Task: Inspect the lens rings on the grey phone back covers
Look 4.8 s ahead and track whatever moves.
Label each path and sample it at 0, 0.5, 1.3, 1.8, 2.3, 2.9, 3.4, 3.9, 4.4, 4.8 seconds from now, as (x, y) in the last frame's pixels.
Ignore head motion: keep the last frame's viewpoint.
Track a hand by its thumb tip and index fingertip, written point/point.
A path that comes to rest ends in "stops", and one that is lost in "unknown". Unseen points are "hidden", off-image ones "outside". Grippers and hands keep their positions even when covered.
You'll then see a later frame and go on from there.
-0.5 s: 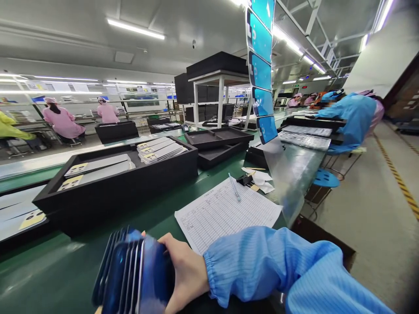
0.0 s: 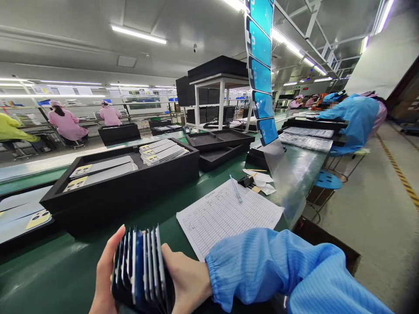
stack of phone back covers with blue film: (140, 278) (144, 284) outside outside outside outside outside outside outside outside

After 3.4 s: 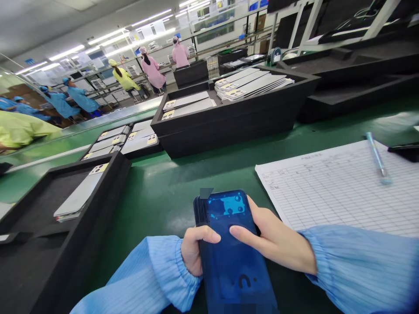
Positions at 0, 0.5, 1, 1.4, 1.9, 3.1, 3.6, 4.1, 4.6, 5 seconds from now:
stack of phone back covers with blue film: (234, 251) (233, 249) (226, 249) (226, 251) (225, 246) (224, 249) (220, 249) (221, 240) (226, 244) (221, 246)
bunch of phone back covers with blue film: hidden hidden hidden (264, 222) (261, 209) (271, 233) (251, 220) (266, 188) (268, 232) (258, 213)
left hand: (216, 238)/(243, 230) (215, 232)/(244, 227) (209, 228)/(233, 224) (210, 227)/(241, 222) (209, 228)/(238, 217) (219, 225)/(233, 221) (209, 223)/(231, 216) (209, 222)/(234, 209) (223, 226)/(233, 217) (213, 225)/(234, 220)
right hand: (232, 226)/(232, 215) (232, 229)/(231, 214) (239, 205)/(241, 214) (250, 182)/(251, 185) (252, 177)/(253, 171) (236, 218)/(237, 221) (242, 199)/(234, 195) (263, 173)/(265, 139) (237, 215)/(227, 196) (247, 193)/(239, 184)

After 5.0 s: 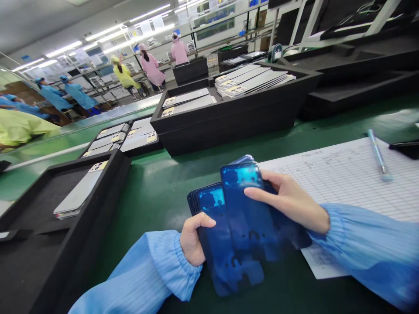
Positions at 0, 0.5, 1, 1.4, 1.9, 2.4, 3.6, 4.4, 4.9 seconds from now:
stack of phone back covers with blue film: (221, 242) (225, 235) (224, 244) (225, 237) (227, 236) (227, 242) (228, 243) (227, 244) (231, 242)
bunch of phone back covers with blue film: (259, 209) (268, 213) (266, 228) (268, 183) (264, 214) (266, 224) (270, 227) (270, 187) (272, 232)
left hand: (213, 221)/(234, 217) (217, 222)/(235, 208) (215, 226)/(232, 219) (213, 224)/(238, 207) (219, 225)/(232, 215) (221, 221)/(235, 214) (226, 219)/(234, 206) (216, 216)/(239, 208) (220, 207)/(229, 202)
right hand: (248, 189)/(239, 181) (251, 186)/(236, 184) (239, 207)/(237, 207) (265, 164)/(260, 156) (251, 189)/(235, 190) (239, 211)/(232, 206) (238, 213)/(228, 202) (265, 170)/(257, 144) (239, 214)/(228, 207)

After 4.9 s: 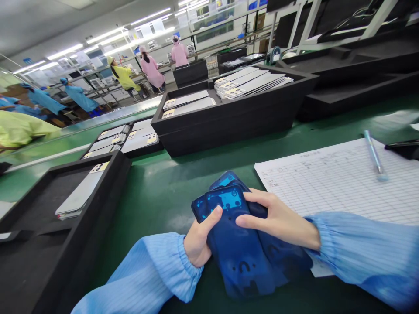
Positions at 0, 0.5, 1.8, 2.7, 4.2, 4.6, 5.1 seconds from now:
bunch of phone back covers with blue film: (270, 231) (269, 191) (267, 185) (259, 214) (260, 216) (260, 220) (268, 193)
left hand: (220, 207)/(229, 202) (218, 218)/(237, 211) (223, 218)/(235, 206) (229, 214)/(225, 197) (227, 218)/(227, 199) (228, 219)/(227, 197) (224, 219)/(236, 209)
right hand: (238, 214)/(228, 207) (262, 170)/(253, 165) (261, 169)/(261, 154) (238, 207)/(234, 191) (238, 216)/(234, 190) (237, 216)/(234, 196) (258, 174)/(253, 160)

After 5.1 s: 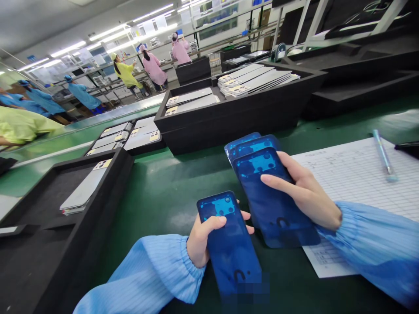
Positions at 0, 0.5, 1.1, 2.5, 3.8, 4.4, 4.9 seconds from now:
stack of phone back covers with blue film: (229, 246) (231, 247) (231, 247) (248, 239) (252, 246) stops
bunch of phone back covers with blue film: (272, 192) (266, 209) (266, 214) hidden hidden hidden hidden
left hand: (228, 217)/(239, 208) (234, 218)/(239, 212) (234, 228)/(240, 214) (232, 214)/(231, 219) (225, 211)/(223, 223) (218, 207)/(221, 224) (218, 209)/(220, 223)
right hand: (263, 173)/(257, 158) (255, 184)/(241, 171) (252, 190)/(238, 190) (239, 220)/(236, 212) (237, 229)/(234, 217) (238, 228)/(238, 219) (238, 226)/(239, 217)

